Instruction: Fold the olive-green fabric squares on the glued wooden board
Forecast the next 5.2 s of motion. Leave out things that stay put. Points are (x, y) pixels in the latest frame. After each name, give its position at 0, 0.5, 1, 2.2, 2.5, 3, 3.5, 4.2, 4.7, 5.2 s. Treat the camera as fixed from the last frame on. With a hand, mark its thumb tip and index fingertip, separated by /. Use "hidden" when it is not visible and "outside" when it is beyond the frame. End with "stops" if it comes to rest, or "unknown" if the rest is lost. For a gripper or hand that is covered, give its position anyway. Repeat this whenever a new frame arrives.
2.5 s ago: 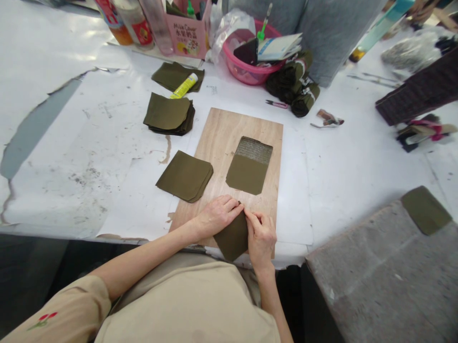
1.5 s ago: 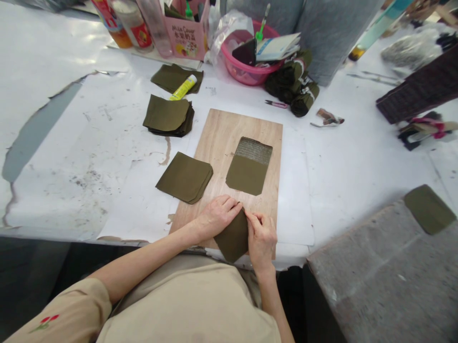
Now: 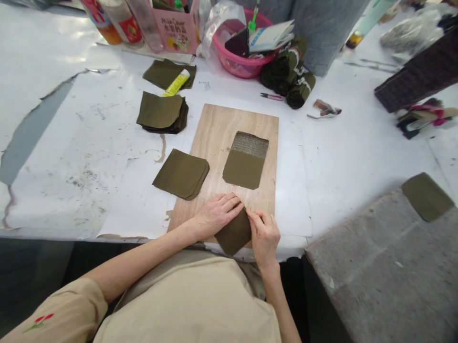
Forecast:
olive-green fabric square: (231, 228) (231, 228) (232, 228) (234, 227) (235, 227) (236, 227) (235, 227) (234, 226) (233, 235) (203, 187)
left hand: (234, 212)/(242, 206) (237, 213)/(245, 209) (240, 215)/(247, 213) (242, 220)/(253, 218) (242, 223)/(255, 220) (240, 224)/(256, 222) (231, 213)/(241, 207) (227, 208)/(232, 204) (238, 212)/(237, 211) (185, 177)/(187, 181)
right hand: (252, 217)/(247, 211) (254, 220)/(250, 214) (257, 224)/(253, 217) (262, 233)/(257, 224) (266, 237)/(259, 225) (272, 244)/(263, 233) (266, 239)/(258, 227) (248, 214)/(251, 218) (240, 215)/(244, 219) (250, 200)/(252, 198)

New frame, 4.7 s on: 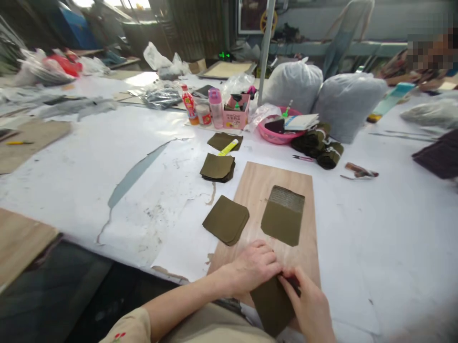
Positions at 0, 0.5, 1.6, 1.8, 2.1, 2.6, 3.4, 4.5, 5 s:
olive-green fabric square: (273, 300) (247, 236) (228, 220) stops
olive-green fabric square: (282, 222) (282, 222) (280, 218) (280, 218) (281, 217) (341, 229) (275, 292) (270, 292) (271, 292)
left hand: (278, 271)/(276, 268) (233, 224)/(233, 228) (224, 216)/(227, 211) (252, 235)/(258, 231) (271, 235)/(278, 231) (265, 229)/(273, 224) (260, 285)/(268, 277) (275, 267)/(282, 263) (277, 266)/(281, 263)
right hand: (281, 274)/(284, 281) (293, 258)/(293, 256) (276, 233)/(272, 234) (283, 232)/(279, 232) (284, 231)/(280, 231) (361, 252)/(354, 252) (284, 284)/(281, 284) (289, 274)/(287, 272) (289, 275)/(284, 267)

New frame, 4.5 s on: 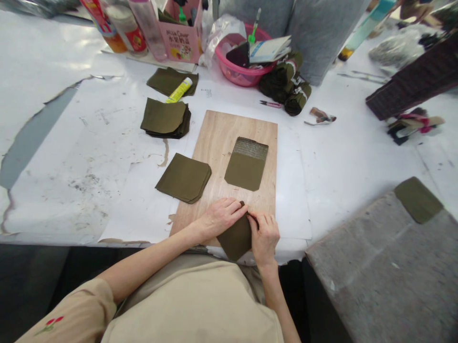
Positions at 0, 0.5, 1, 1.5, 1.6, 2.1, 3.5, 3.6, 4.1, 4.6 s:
right hand: (251, 216)/(250, 215) (251, 217)/(248, 212) (252, 218)/(248, 211) (252, 218)/(247, 211) (252, 218)/(247, 211) (252, 218)/(247, 211) (256, 221)/(251, 216) (257, 222)/(252, 217) (260, 228)/(255, 222) (259, 231)/(258, 223)

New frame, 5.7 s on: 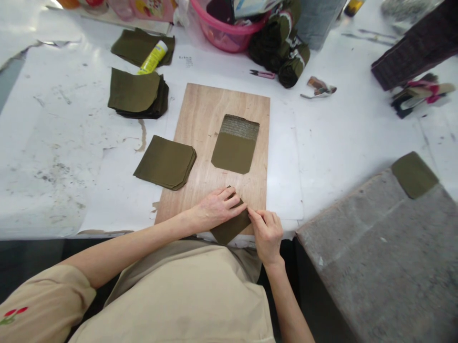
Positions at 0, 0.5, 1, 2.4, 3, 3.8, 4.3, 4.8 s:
left hand: (235, 209)/(245, 205) (234, 210)/(247, 207) (235, 211)/(249, 210) (231, 210)/(243, 205) (221, 197)/(224, 196) (223, 197)/(225, 175) (219, 191)/(217, 194) (209, 199)/(213, 199)
right hand: (253, 218)/(249, 210) (256, 220)/(251, 212) (260, 224)/(253, 215) (257, 224)/(251, 213) (251, 214)/(252, 208) (240, 207)/(244, 205) (249, 203)/(255, 196) (252, 209)/(257, 201)

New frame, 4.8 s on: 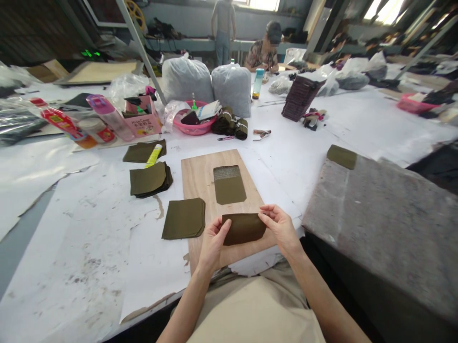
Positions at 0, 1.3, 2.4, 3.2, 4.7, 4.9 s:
olive-green fabric square: (243, 229) (240, 269) (242, 261) (241, 262) (242, 261) (241, 258)
left hand: (231, 221)/(232, 223) (237, 247)/(238, 245) (243, 244)/(242, 242) (245, 246)/(246, 244) (243, 242)/(245, 242) (242, 243)/(244, 244)
right hand: (260, 213)/(261, 210) (244, 245)/(239, 241) (250, 235)/(246, 234) (247, 237)/(246, 242) (248, 234)/(243, 235) (249, 233)/(246, 236)

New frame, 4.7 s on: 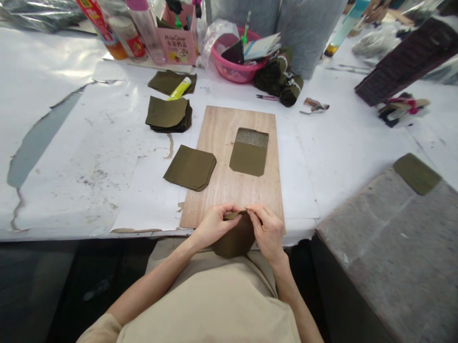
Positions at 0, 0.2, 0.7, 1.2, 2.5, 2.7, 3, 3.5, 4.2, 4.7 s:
olive-green fabric square: (234, 233) (234, 230) (237, 229) (239, 222) (235, 229) (234, 229) (238, 228) stops
left hand: (243, 217)/(244, 217) (241, 217)/(242, 219) (242, 216)/(242, 216) (236, 207)/(239, 195) (250, 216)/(254, 213) (250, 215)/(251, 216) (248, 211)/(248, 214) (246, 203)/(245, 207) (248, 206)/(246, 209) (251, 209)/(251, 210)
right hand: (252, 211)/(245, 210) (253, 211)/(248, 212) (262, 210)/(254, 209) (250, 216)/(253, 204) (245, 220)/(246, 203) (244, 221)/(245, 203) (243, 221)/(245, 202) (255, 212)/(254, 216) stops

